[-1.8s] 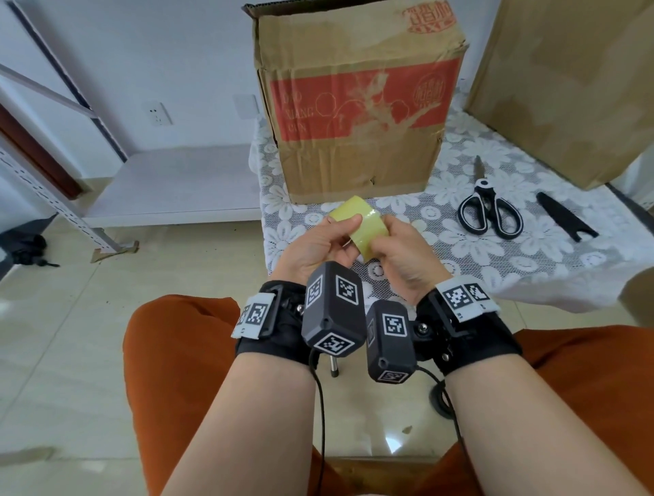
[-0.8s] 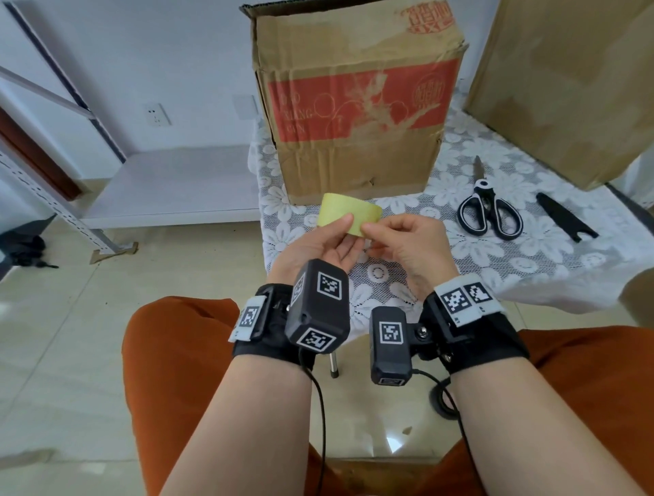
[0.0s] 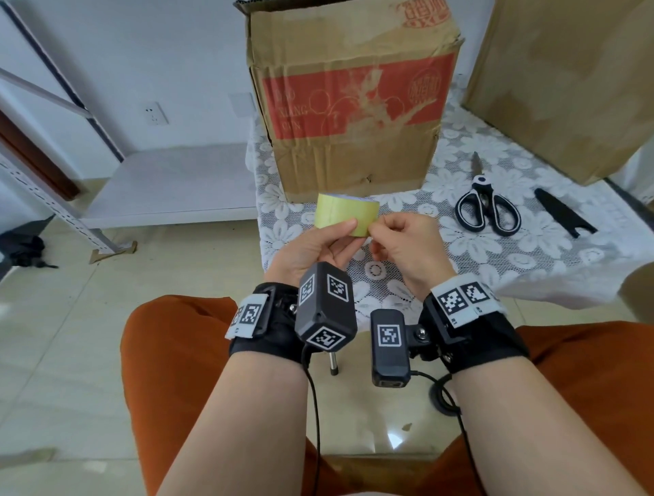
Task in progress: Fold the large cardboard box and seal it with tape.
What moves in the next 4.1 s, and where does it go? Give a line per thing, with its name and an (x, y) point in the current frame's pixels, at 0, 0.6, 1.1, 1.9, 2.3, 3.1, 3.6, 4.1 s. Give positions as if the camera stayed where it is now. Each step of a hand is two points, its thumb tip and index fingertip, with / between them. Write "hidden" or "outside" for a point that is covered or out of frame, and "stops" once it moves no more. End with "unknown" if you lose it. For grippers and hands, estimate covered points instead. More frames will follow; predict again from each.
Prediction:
left hand: (358, 228)/(361, 227) (355, 233)/(360, 231) (358, 235)/(358, 233) (354, 230)/(354, 230) (350, 227)/(352, 229) (350, 231)/(352, 231) (347, 228)/(349, 229) (337, 221)/(342, 227)
right hand: (371, 234)/(368, 238) (368, 230)/(363, 237) (371, 237)/(371, 243) (370, 233)/(371, 238) (371, 231)/(372, 237) (368, 228)/(370, 234) (376, 231)/(380, 236) (377, 227)/(392, 226)

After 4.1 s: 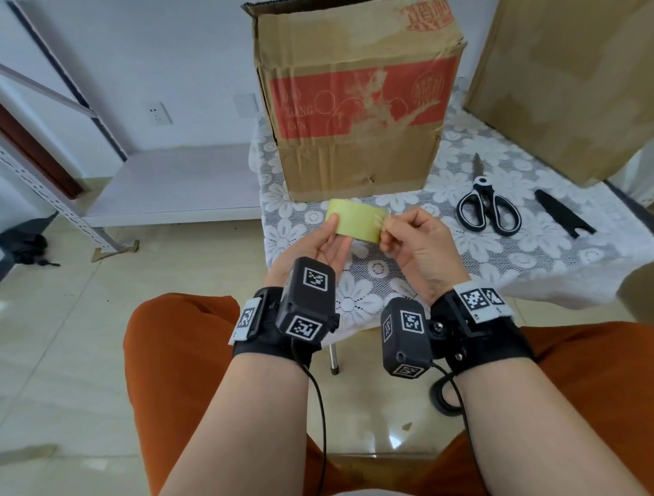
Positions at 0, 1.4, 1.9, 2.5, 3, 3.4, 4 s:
yellowish roll of clear packing tape: (356, 220) (353, 215) (353, 213) (359, 205) (354, 205) (352, 204) (361, 210)
left hand: (341, 220)/(345, 225) (351, 225)/(339, 192) (340, 212)/(342, 186) (350, 212)/(350, 177) (346, 211)/(344, 175) (343, 210)/(340, 174) (351, 218)/(351, 181)
right hand: (380, 225)/(395, 224) (375, 224)/(378, 223) (363, 221)/(384, 222) (356, 222)/(390, 215) (357, 222)/(385, 213) (357, 225)/(384, 208) (354, 224)/(386, 223)

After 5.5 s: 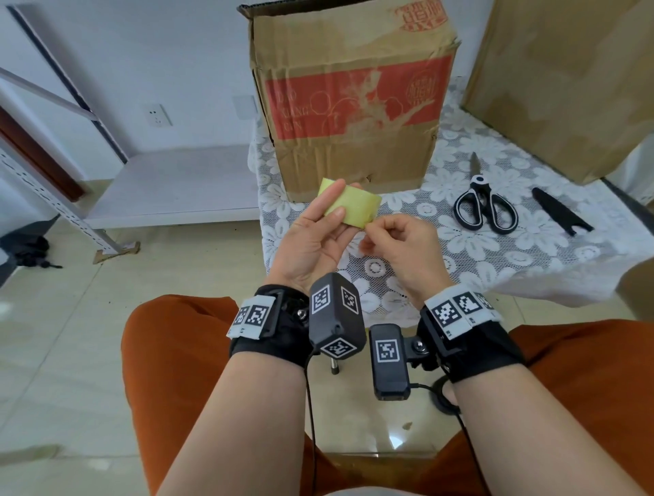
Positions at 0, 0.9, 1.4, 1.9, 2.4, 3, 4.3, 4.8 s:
yellowish roll of clear packing tape: (350, 204) (351, 211) stops
left hand: (344, 215)/(347, 187) (343, 224)/(348, 200) (345, 233)/(350, 226) (342, 232)/(341, 223) (342, 228)/(340, 223) (347, 233)/(342, 230) (345, 235)/(340, 231) (348, 232)/(344, 227)
right hand: (367, 230)/(368, 236) (359, 234)/(367, 230) (367, 240)/(365, 241) (365, 235)/(377, 234) (367, 227)/(385, 224) (371, 225)/(371, 227) (366, 224)/(376, 220) (377, 224)/(377, 226)

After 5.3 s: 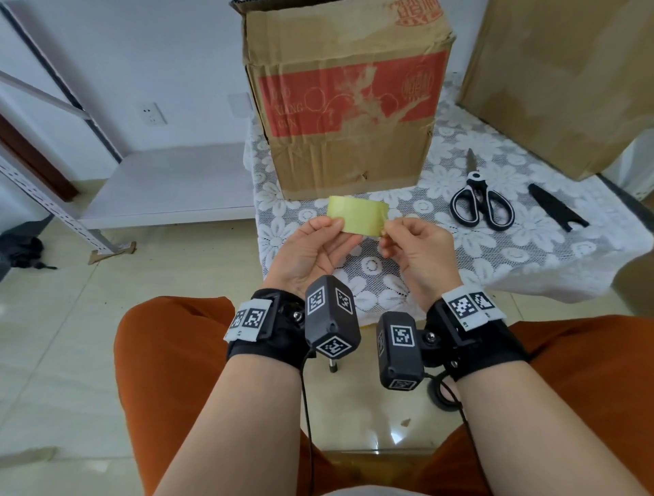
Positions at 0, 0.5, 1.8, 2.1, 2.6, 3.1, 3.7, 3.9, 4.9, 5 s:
yellowish roll of clear packing tape: (357, 216) (355, 214) (344, 206) (339, 218) (351, 231) (358, 208) (295, 111) (282, 53) outside outside
left hand: (342, 229)/(339, 226) (341, 225)/(335, 221) (350, 201)/(349, 188) (324, 189)/(335, 186) (346, 185)/(352, 191) (308, 143)/(338, 152) (258, 55)/(269, 55) (227, 17)/(236, 18) outside outside
right hand: (382, 229)/(384, 233) (385, 225)/(381, 223) (359, 196)/(347, 203) (374, 196)/(365, 187) (361, 206)/(339, 200) (372, 180)/(383, 173) (300, 120)/(318, 142) (285, 14)/(323, 79) outside outside

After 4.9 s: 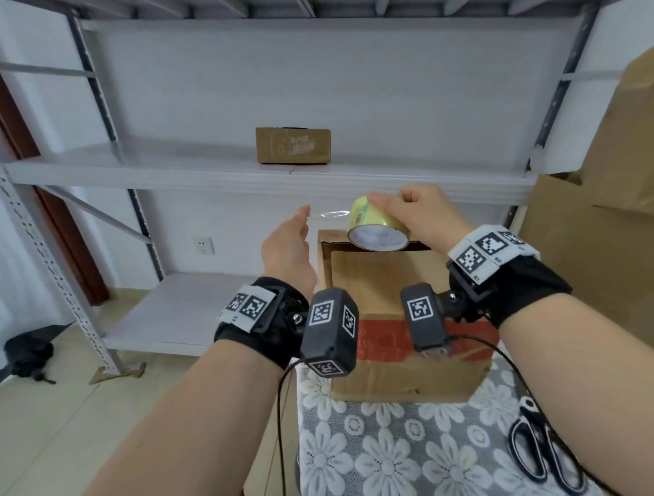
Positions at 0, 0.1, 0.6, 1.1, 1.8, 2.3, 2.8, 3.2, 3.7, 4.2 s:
yellowish roll of clear packing tape: (378, 225) (379, 226) (366, 262) (377, 256) (371, 263) (371, 261) (367, 261) (372, 253) (369, 253) (363, 251)
left hand: (307, 214)/(311, 208) (313, 218)/(320, 211) (337, 255)/(313, 222) (349, 247)/(317, 213) (341, 250)/(312, 220) (343, 248)/(311, 221) (341, 246)/(310, 221) (331, 254)/(310, 218) (329, 261)/(310, 221) (339, 254)/(305, 223)
right hand: (367, 195)/(400, 213) (371, 193)/(395, 212) (369, 280)/(387, 259) (407, 265)/(392, 264) (428, 260)/(444, 244) (419, 258)/(429, 257) (378, 295)/(363, 256) (382, 286)/(391, 269) (380, 279)/(370, 250) (361, 267)/(367, 256)

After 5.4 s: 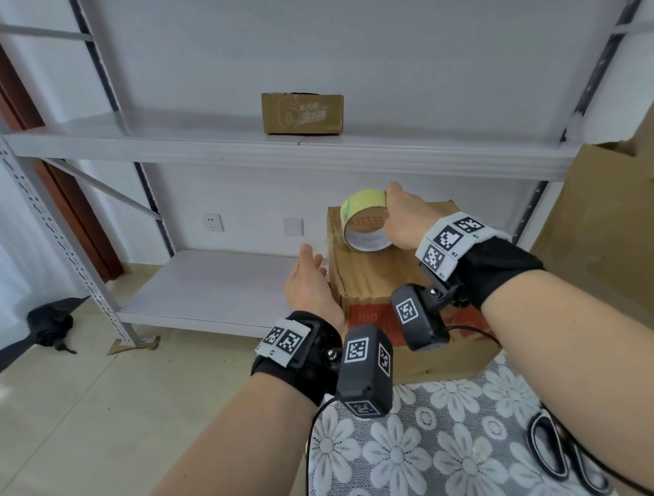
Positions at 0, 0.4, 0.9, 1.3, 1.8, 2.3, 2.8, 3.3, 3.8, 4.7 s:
yellowish roll of clear packing tape: (367, 220) (365, 220) (366, 221) (366, 221) (365, 219) (374, 221) (394, 220) (403, 219) (416, 218) (442, 221)
left hand: (313, 241)/(324, 249) (320, 259)/(328, 261) (319, 285)/(313, 284) (356, 267)/(354, 256) (363, 263)/(342, 217) (360, 259)/(337, 216) (352, 255)/(336, 221) (352, 254)/(337, 223) (351, 253)/(335, 221) (353, 249)/(349, 220)
right hand: (397, 218)/(389, 203) (389, 220)/(388, 197) (396, 220)/(394, 192) (396, 220)/(395, 197) (386, 222)/(386, 216) (396, 226)/(397, 224) (412, 217)/(414, 213) (415, 212)/(417, 204) (438, 211)/(438, 204) (464, 219)/(462, 217)

